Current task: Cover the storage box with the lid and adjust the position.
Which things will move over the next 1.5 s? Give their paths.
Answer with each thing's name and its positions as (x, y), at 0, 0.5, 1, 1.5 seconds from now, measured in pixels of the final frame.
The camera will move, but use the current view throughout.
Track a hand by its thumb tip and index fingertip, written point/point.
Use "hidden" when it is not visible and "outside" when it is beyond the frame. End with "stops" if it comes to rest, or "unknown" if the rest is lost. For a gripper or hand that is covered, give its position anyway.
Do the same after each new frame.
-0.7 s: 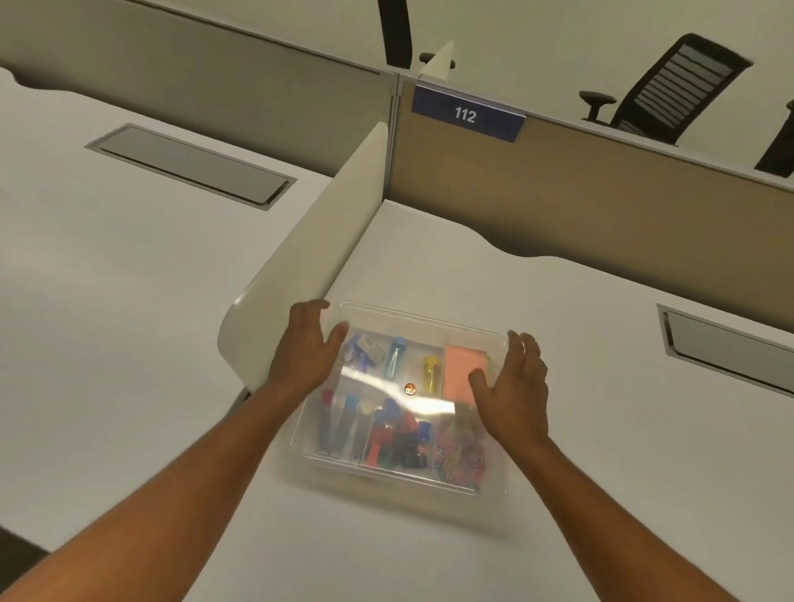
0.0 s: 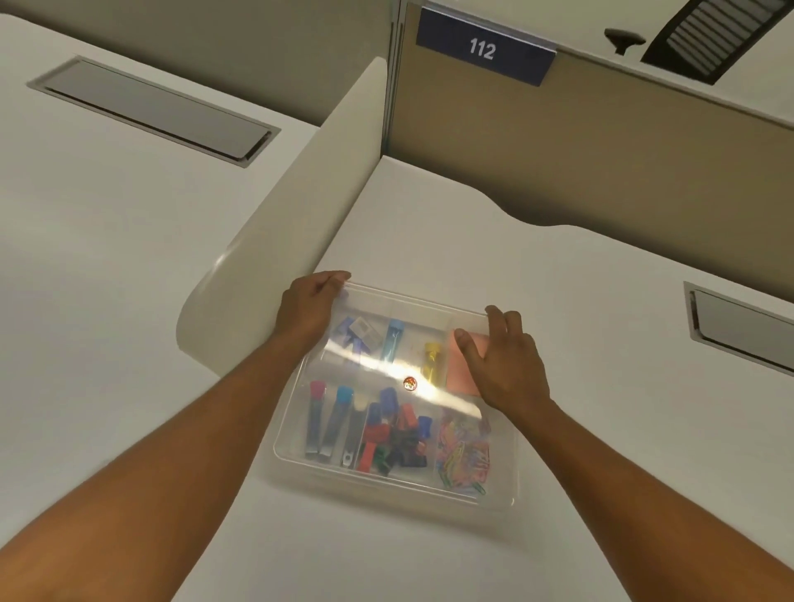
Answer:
clear plastic lid with orange sticker: (404, 386) (410, 389) (411, 391) (446, 294)
clear storage box of stationery: (398, 407) (398, 407) (403, 406) (438, 310)
left hand: (337, 275)/(348, 276) (356, 387)/(330, 329) (361, 403)/(332, 345) (406, 295)/(381, 253)
right hand: (462, 331)/(490, 307) (474, 385)/(506, 346) (457, 414)/(496, 370) (480, 312)/(517, 284)

